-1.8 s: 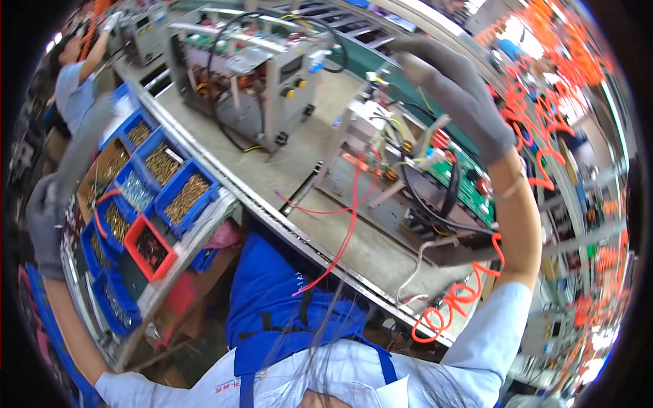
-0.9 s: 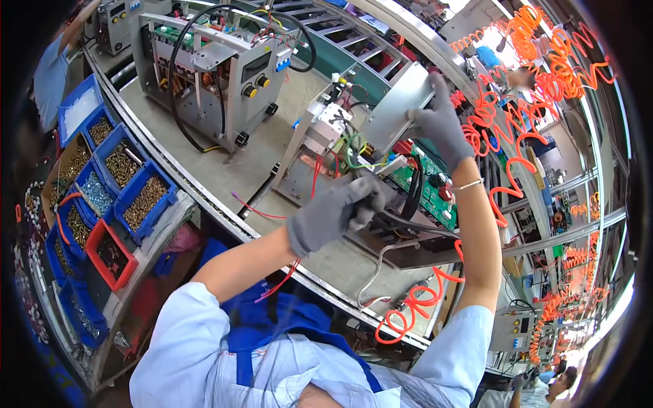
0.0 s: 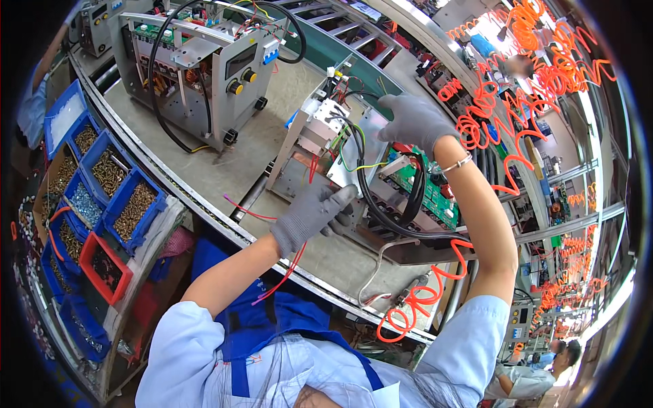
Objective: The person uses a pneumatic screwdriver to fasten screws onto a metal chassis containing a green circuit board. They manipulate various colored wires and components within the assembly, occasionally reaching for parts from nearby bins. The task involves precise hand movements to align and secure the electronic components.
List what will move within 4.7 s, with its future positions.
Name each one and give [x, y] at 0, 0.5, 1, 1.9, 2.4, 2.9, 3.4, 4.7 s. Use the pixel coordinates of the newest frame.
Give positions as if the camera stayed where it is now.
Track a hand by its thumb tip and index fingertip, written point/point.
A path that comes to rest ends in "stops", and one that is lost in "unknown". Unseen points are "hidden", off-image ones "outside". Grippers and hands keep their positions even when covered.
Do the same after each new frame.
pneumatic screwdriver: [411, 291] [411, 291] hidden hidden [486, 346] [482, 406] [508, 248] [483, 74]
left hand: [350, 187]/[347, 206] [355, 171]/[358, 177] [241, 217]/[248, 214] [110, 261]/[108, 253] [88, 218]/[103, 215] [340, 212]/[353, 211] [340, 180]/[359, 191] [351, 170]/[348, 189]
right hand: [389, 130]/[388, 111] [395, 123]/[390, 119] [477, 301]/[484, 289] [411, 286]/[416, 274] [498, 333]/[502, 318] [493, 324]/[529, 277] [503, 273]/[537, 216] [460, 70]/[463, 60]

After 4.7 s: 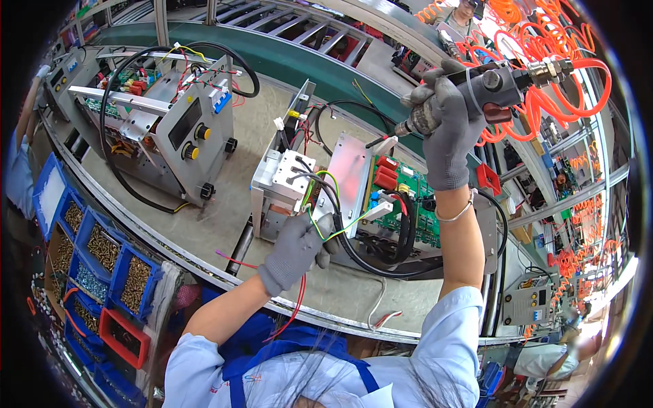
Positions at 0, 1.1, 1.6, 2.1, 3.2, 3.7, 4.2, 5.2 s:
silver metal plate: [345, 184] [342, 188] [347, 193] [342, 192] [342, 192] [342, 192] [343, 193] [340, 198]
pneumatic screwdriver: [474, 94] [434, 79] [411, 110] [473, 381] [448, 389] [505, 140] [436, 75] [424, 66]
left hand: [331, 219]/[334, 237] [329, 221]/[331, 234] [321, 223]/[330, 227] [340, 286]/[351, 298] [320, 278]/[341, 282] [301, 225]/[324, 235] [305, 214]/[322, 210] [299, 226]/[307, 212]
right hand: [441, 81]/[443, 64] [412, 67]/[405, 59] [437, 60]/[427, 67] [495, 394]/[515, 368] [457, 403]/[507, 372] [480, 102]/[468, 83] [403, 60]/[402, 71] [406, 48]/[392, 35]

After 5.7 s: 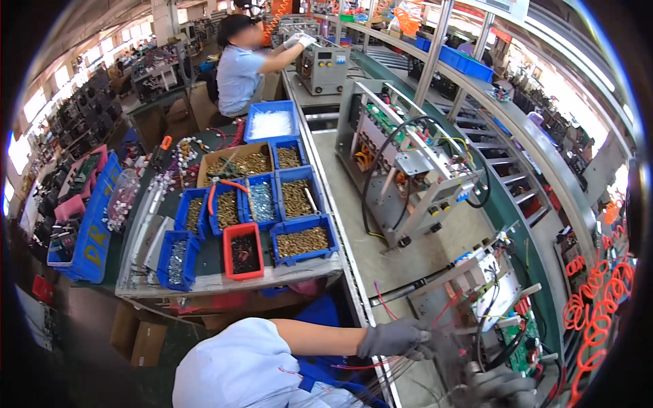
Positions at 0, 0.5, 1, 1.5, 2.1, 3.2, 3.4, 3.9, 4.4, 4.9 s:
pneumatic screwdriver: [500, 393] outside outside outside [570, 337] [571, 343] [599, 292] [585, 262] stops
left hand: [431, 334]/[439, 339] [417, 343]/[419, 349] [414, 336]/[416, 345] [441, 332]/[437, 357] [475, 314]/[475, 317] [453, 314]/[463, 326] [448, 321]/[455, 324] [471, 311]/[474, 313] stops
right hand: outside/[504, 404] outside/[469, 407] outside/[470, 399] outside [573, 321]/[590, 294] [590, 344]/[594, 299] [603, 274]/[605, 257] [574, 249]/[579, 242] [574, 250]/[579, 242] [573, 255]/[579, 245]

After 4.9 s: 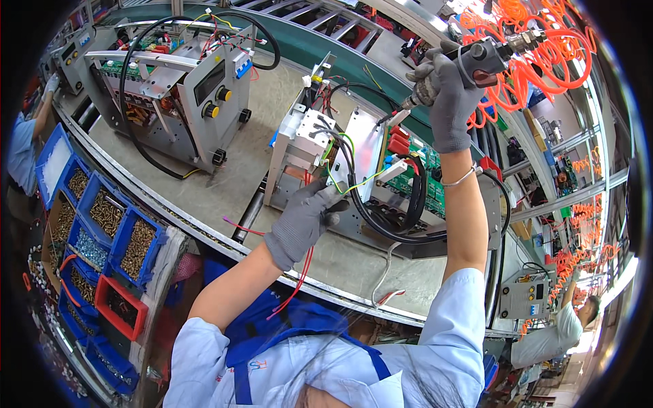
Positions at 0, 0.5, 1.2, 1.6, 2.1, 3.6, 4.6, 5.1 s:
silver metal plate: [358, 154] [357, 154] [359, 155] [359, 155] [359, 159] hidden [358, 155] [334, 161]
pneumatic screwdriver: [464, 67] [458, 65] [444, 45] [440, 54] [453, 64] [482, 67] [444, 50] [430, 47]
left hand: [336, 186]/[344, 182] [336, 185]/[342, 181] [490, 56]/[449, 29] [469, 39]/[454, 42] [370, 127]/[368, 119] [389, 63]/[381, 60] [329, 193]/[341, 195] [349, 213]/[350, 203]
right hand: [440, 61]/[442, 47] [435, 59]/[431, 45] [424, 36]/[419, 36] [420, 42]/[421, 38] [437, 48]/[434, 45] [468, 49]/[459, 50] [418, 38]/[424, 30] [406, 43]/[403, 38]

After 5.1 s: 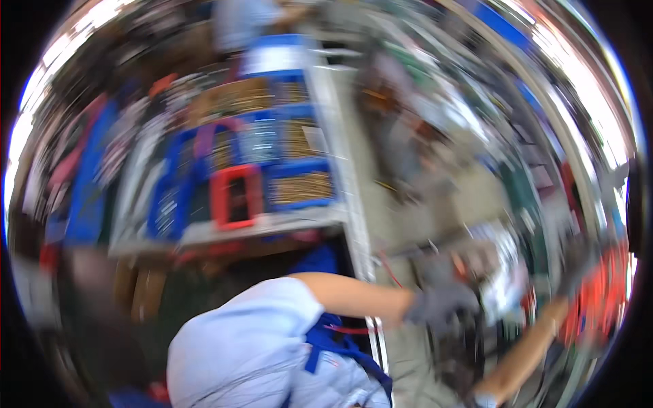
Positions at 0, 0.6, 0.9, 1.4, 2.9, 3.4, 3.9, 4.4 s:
silver metal plate: [502, 284] [510, 285] [516, 292] stops
pneumatic screwdriver: [592, 253] [587, 244] [601, 263] [603, 273] outside [582, 369] [597, 304] [593, 295]
left hand: [465, 321]/[470, 315] [483, 306]/[482, 303] [482, 305]/[478, 310] [468, 304]/[455, 302] [504, 283]/[501, 302] [475, 312]/[473, 317] [485, 297]/[481, 300] [483, 299]/[480, 305]
right hand: [582, 237]/[582, 231] [584, 219]/[585, 210] [597, 246]/[600, 241] [598, 250]/[602, 246] unknown

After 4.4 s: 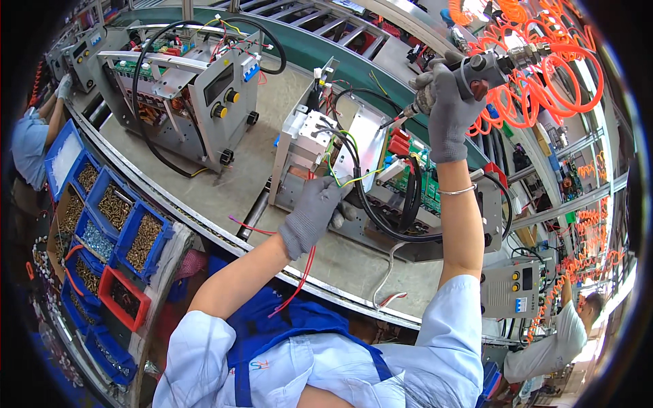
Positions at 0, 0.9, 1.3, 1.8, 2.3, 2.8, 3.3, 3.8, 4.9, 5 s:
pneumatic screwdriver: [464, 82] [444, 47] [448, 52] [440, 54] [438, 61] [475, 64] [456, 310] [400, 280] [395, 276] [391, 282]
left hand: [348, 181]/[353, 186] [353, 175]/[360, 186] [352, 178]/[359, 188] [349, 177]/[355, 188] [348, 178]/[354, 190] [333, 195]/[344, 189] [309, 227]/[324, 228] [288, 248]/[301, 254] stops
right hand: [437, 65]/[443, 58] [434, 20]/[457, 21] [448, 29]/[461, 25] [429, 39]/[448, 38] [424, 47]/[434, 40] [456, 50]/[459, 44] [443, 309]/[462, 276] [395, 241]/[363, 247] [419, 252]/[397, 258] [418, 260]/[393, 262]

